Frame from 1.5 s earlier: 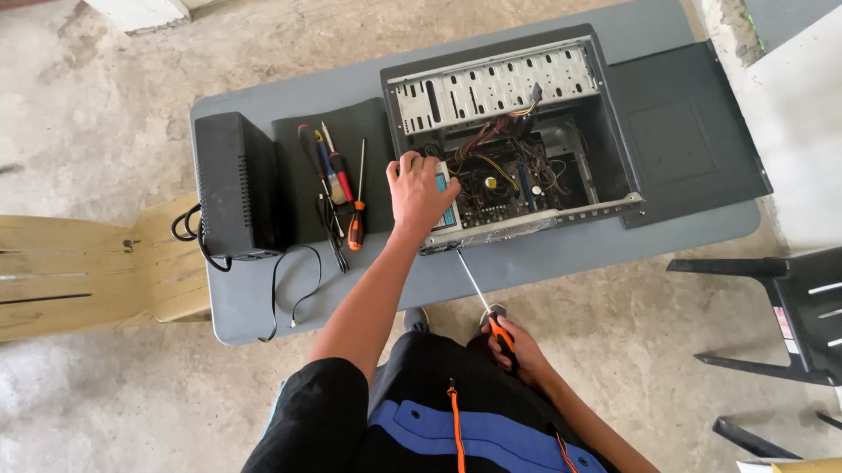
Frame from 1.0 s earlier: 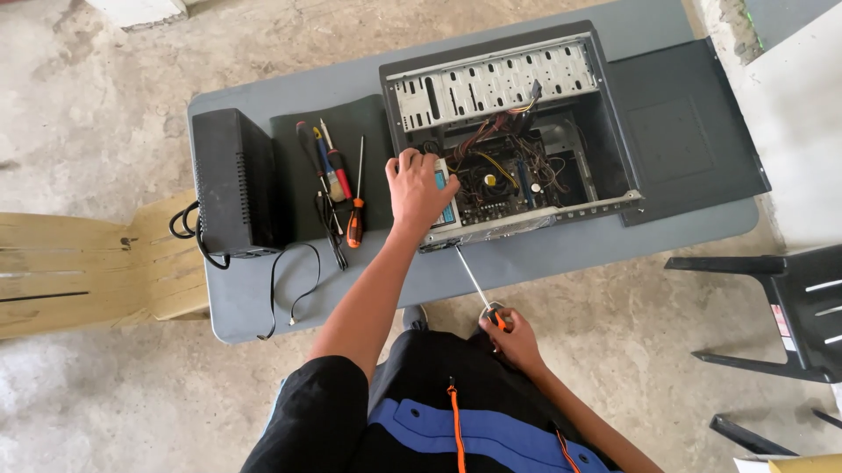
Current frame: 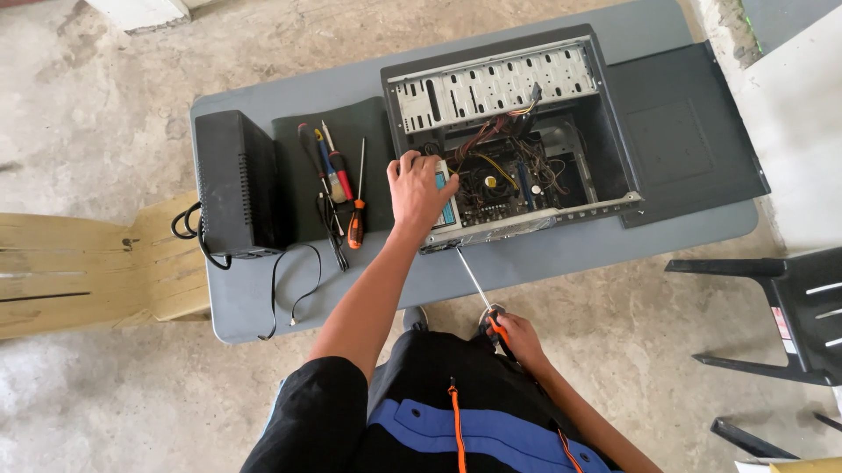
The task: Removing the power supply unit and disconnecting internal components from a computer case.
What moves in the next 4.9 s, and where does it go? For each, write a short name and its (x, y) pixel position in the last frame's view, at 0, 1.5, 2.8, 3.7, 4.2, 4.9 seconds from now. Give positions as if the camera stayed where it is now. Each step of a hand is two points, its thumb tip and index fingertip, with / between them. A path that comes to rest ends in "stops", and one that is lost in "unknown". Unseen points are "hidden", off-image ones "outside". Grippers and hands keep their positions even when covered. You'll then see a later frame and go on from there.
long screwdriver with orange and black handle: (488, 309) (493, 305) (471, 316) (459, 310) stops
left hand: (455, 175)/(437, 162) (400, 167)/(398, 167) (424, 264)/(431, 271) (456, 181)/(438, 159) stops
right hand: (492, 313)/(485, 319) (492, 320)/(499, 305) (469, 329)/(476, 313) (465, 320)/(462, 312) stops

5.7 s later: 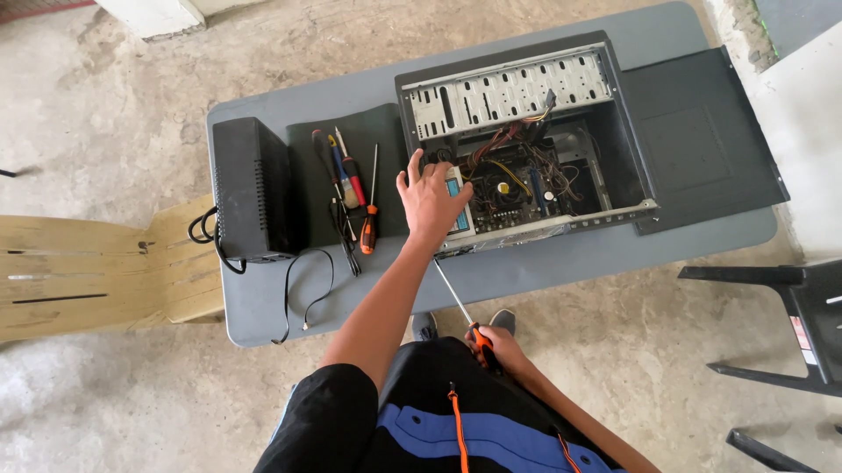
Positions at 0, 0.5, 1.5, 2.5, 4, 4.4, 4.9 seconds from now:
right hand: (475, 325)/(468, 339) (464, 332)/(465, 332) (477, 324)/(490, 320) (481, 319)/(487, 341) (470, 333)/(474, 330) (467, 331)/(470, 334) (482, 322)/(479, 331)

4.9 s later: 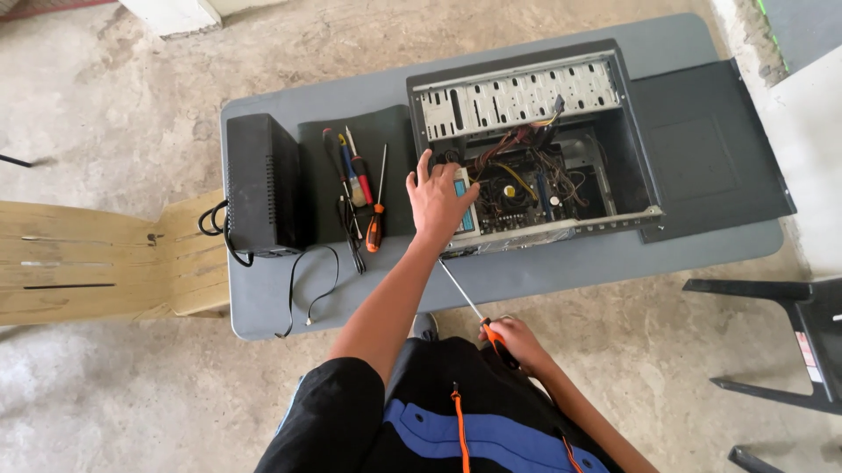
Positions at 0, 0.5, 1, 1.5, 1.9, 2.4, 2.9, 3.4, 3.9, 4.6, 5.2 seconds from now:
right hand: (485, 323)/(482, 332) (494, 317)/(495, 335) (486, 320)/(488, 317) stops

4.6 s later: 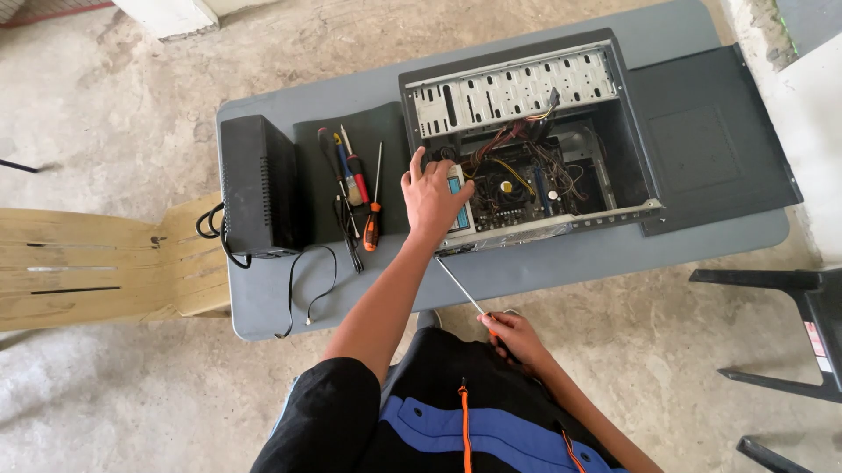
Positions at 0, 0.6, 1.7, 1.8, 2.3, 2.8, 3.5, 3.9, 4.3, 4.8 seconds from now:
right hand: (482, 316)/(481, 315) (486, 314)/(484, 315) (483, 315)/(481, 317) (483, 315)/(481, 318) (483, 315)/(478, 323) (482, 313)/(479, 318) (482, 314)/(481, 319) (482, 315)/(480, 319) (483, 314)/(477, 321) (489, 315)/(475, 332)

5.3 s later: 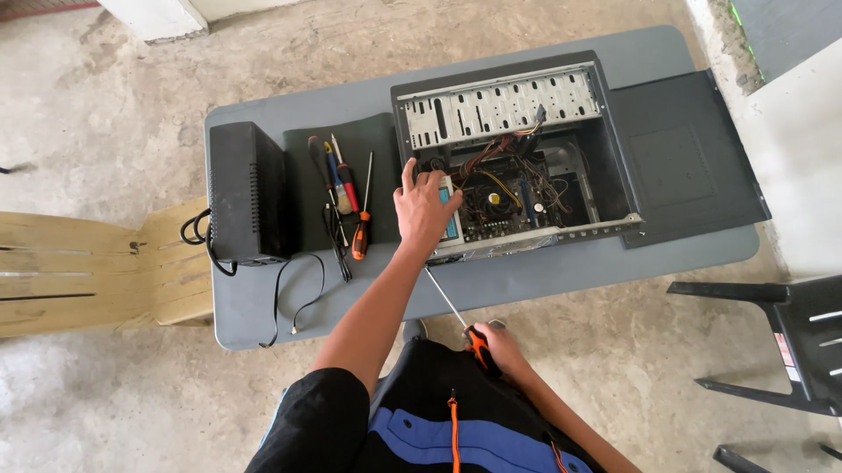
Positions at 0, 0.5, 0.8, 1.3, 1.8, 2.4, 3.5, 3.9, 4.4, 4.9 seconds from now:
long screwdriver with orange and black handle: (464, 325) (465, 323) (462, 323) (460, 325) (459, 320) (494, 315) (482, 291) (487, 269) (484, 260) (484, 260)
left hand: (456, 191)/(441, 177) (456, 192)/(442, 178) (456, 193)/(441, 179) (458, 192)/(442, 182) (465, 180)/(444, 168) (464, 171)/(452, 156) (396, 265)/(399, 274) (389, 259)/(385, 267) (388, 237)/(384, 231) (448, 206)/(401, 185)
right hand: (463, 321)/(462, 341) (465, 333)/(475, 327) (462, 330)/(463, 332) (459, 334)/(460, 341) (459, 328)/(460, 327) (500, 335)/(501, 325) (495, 303)/(495, 295) (502, 276)/(492, 264) (482, 253)/(481, 264) (423, 181)/(453, 155)

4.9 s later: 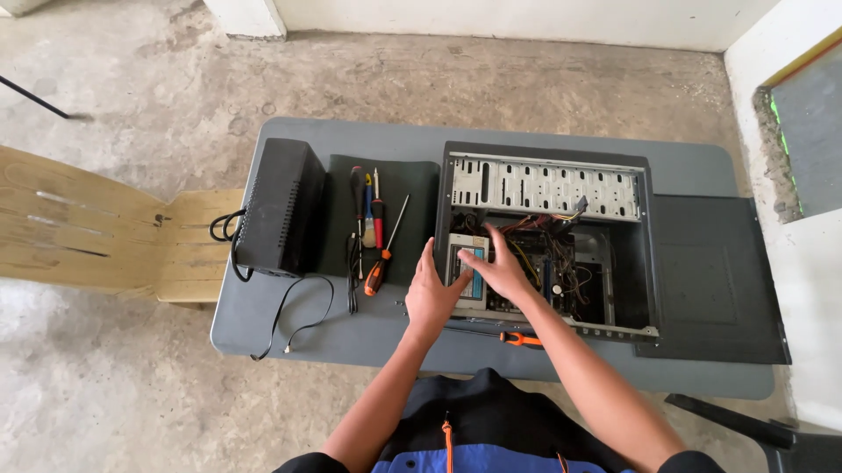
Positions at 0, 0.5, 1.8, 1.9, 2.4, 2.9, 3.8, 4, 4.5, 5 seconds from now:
gray power supply unit with cables: (467, 271) (470, 267) (482, 258) (483, 259) (505, 254) (543, 260) (494, 268) (507, 269) (547, 271) (381, 264)
left hand: (472, 272)/(432, 239) (452, 272)/(431, 238) (443, 252)/(432, 239) (444, 252)/(433, 239) (489, 269)/(459, 226) (494, 232)/(519, 232) (448, 216)/(512, 229) (438, 218)/(510, 232) (463, 261)/(475, 223) (344, 276)/(334, 262)
right hand: (456, 244)/(488, 223) (457, 241)/(480, 226) (459, 246)/(493, 216) (462, 247)/(496, 216) (501, 238)/(541, 204) (546, 254)/(590, 189) (608, 274)/(539, 260) (582, 242)/(559, 240) (587, 231)/(569, 210) (421, 194)/(404, 171)

